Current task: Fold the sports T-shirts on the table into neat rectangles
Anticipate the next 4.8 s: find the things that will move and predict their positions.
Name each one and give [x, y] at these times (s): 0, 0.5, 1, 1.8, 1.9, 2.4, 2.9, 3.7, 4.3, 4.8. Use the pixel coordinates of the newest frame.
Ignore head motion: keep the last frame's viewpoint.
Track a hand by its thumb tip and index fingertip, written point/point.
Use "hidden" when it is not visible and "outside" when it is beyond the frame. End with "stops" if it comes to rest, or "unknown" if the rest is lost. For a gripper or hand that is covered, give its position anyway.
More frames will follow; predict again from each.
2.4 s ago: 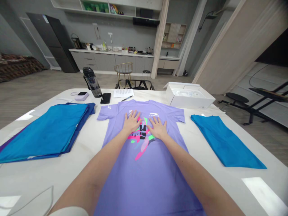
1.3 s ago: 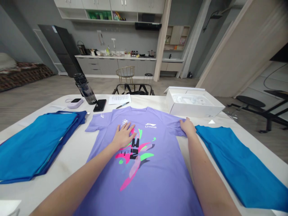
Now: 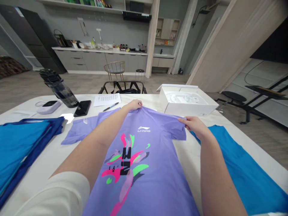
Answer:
lavender sports T-shirt: [134, 161] [120, 163] [118, 166] [117, 163] [115, 164] [118, 166] [119, 172] [113, 187] [113, 194] [114, 196]
left hand: [140, 108]/[142, 107] [129, 103]/[130, 100] [121, 130]/[117, 128] [110, 116]/[111, 115] [111, 117]/[112, 115] [119, 127]/[120, 119] [119, 127]/[121, 120] [121, 167]/[124, 151] [121, 168]/[124, 152] [139, 174]/[147, 168]
right hand: [177, 119]/[182, 124] [116, 123]/[116, 124] [134, 112]/[132, 108] [143, 107]/[143, 104] [143, 107]/[143, 104] [130, 118]/[133, 112] [125, 140]/[127, 131] [125, 141]/[127, 130] [145, 180]/[148, 166] outside

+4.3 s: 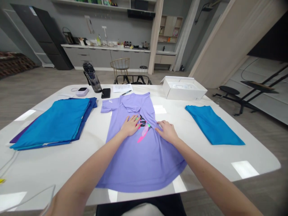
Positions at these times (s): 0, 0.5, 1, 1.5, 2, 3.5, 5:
lavender sports T-shirt: [137, 137] [138, 136] [135, 136] [134, 138] [134, 137] [137, 134] [136, 131]
left hand: [141, 124]/[141, 118] [152, 126]/[156, 124] [148, 127]/[152, 126] [142, 129]/[147, 130] [152, 178]/[154, 160] [131, 101]/[130, 98] [106, 102]/[104, 102]
right hand: [156, 128]/[157, 123] [182, 155]/[182, 156] [175, 179]/[164, 170] [149, 196]/[146, 185] [160, 186]/[159, 181] [149, 103]/[149, 100] [124, 97]/[123, 95]

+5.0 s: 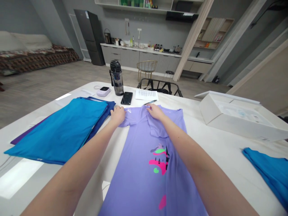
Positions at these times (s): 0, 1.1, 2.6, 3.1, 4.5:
lavender sports T-shirt: [153, 161] [160, 161] [160, 160] [161, 161] [162, 181]
left hand: [125, 111]/[123, 110] [179, 111]/[176, 112] [157, 105]/[157, 105] [162, 110]/[163, 105] [159, 125]/[159, 122]
right hand: [148, 109]/[146, 106] [172, 108]/[171, 108] [183, 120]/[180, 121] [183, 118]/[184, 115] [165, 159]/[166, 145]

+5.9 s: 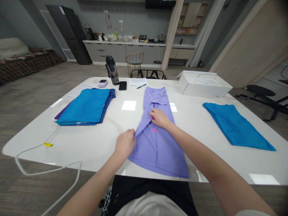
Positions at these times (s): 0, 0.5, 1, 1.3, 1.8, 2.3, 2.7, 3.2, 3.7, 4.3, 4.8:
lavender sports T-shirt: [156, 129] [160, 129] [160, 127] [160, 127] [161, 127] [161, 128] [162, 129] [163, 130] [165, 125] [160, 113] [162, 132]
left hand: [133, 137]/[134, 136] [147, 156]/[157, 151] [155, 159]/[158, 159] [164, 168]/[165, 166] [156, 153]/[158, 142] [156, 160]/[161, 150] [154, 166]/[162, 162] [141, 162]/[150, 165] [153, 145]/[157, 145] [154, 120]/[153, 116] [156, 144]/[157, 138]
right hand: [153, 118]/[151, 118] [153, 123]/[149, 122] [160, 132]/[155, 132] [162, 137]/[156, 136] [159, 145]/[155, 135] [160, 150]/[156, 138] [166, 164]/[159, 150] [191, 161]/[185, 161] [188, 145]/[184, 145] [169, 118]/[171, 119] [175, 139]/[175, 140]

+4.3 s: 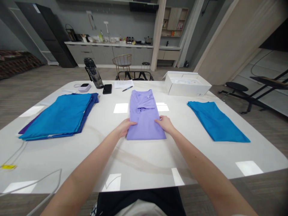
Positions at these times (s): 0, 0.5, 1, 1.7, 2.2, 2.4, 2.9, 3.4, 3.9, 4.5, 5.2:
lavender sports T-shirt: [145, 116] [147, 136] [147, 136] [145, 116] [145, 120] stops
left hand: [139, 124]/[138, 120] [139, 151]/[140, 144] [136, 134]/[139, 133] [134, 94]/[135, 93] [133, 100]/[132, 94] [142, 104]/[142, 101] [142, 106]/[141, 102] [144, 105]/[141, 102] [146, 123]/[147, 117] [132, 138]/[127, 124] [131, 137]/[130, 128]
right hand: [155, 121]/[157, 122] [161, 143]/[161, 143] [162, 133]/[160, 135] [153, 93]/[152, 94] [152, 99]/[152, 96] [145, 102]/[144, 99] [144, 106]/[145, 102] [148, 123]/[148, 117] [148, 124]/[148, 117] [160, 125]/[163, 130] [161, 136]/[159, 132]

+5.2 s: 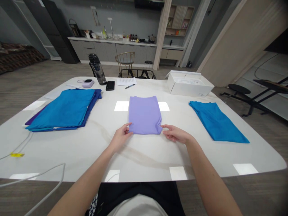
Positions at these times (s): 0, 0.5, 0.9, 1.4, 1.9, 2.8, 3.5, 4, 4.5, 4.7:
lavender sports T-shirt: [145, 116] [146, 115] [146, 117] [146, 119] [145, 119] [147, 122] [145, 123] [151, 120] [234, 133] [253, 126]
left hand: [133, 132]/[132, 124] [132, 132]/[134, 127] [131, 131]/[131, 129] [131, 135]/[133, 133] [131, 135]/[133, 131] [131, 138]/[135, 135] [136, 108]/[131, 106] [144, 100]/[145, 98] [224, 108]/[221, 108] [233, 97]/[230, 97]
right hand: [162, 132]/[160, 129] [162, 135]/[162, 132] [162, 133]/[168, 137] [161, 134]/[170, 140] [160, 135]/[169, 137] [162, 140]/[171, 144] [152, 107]/[155, 107] [167, 104]/[168, 103] [276, 124]/[278, 123] [285, 105]/outside

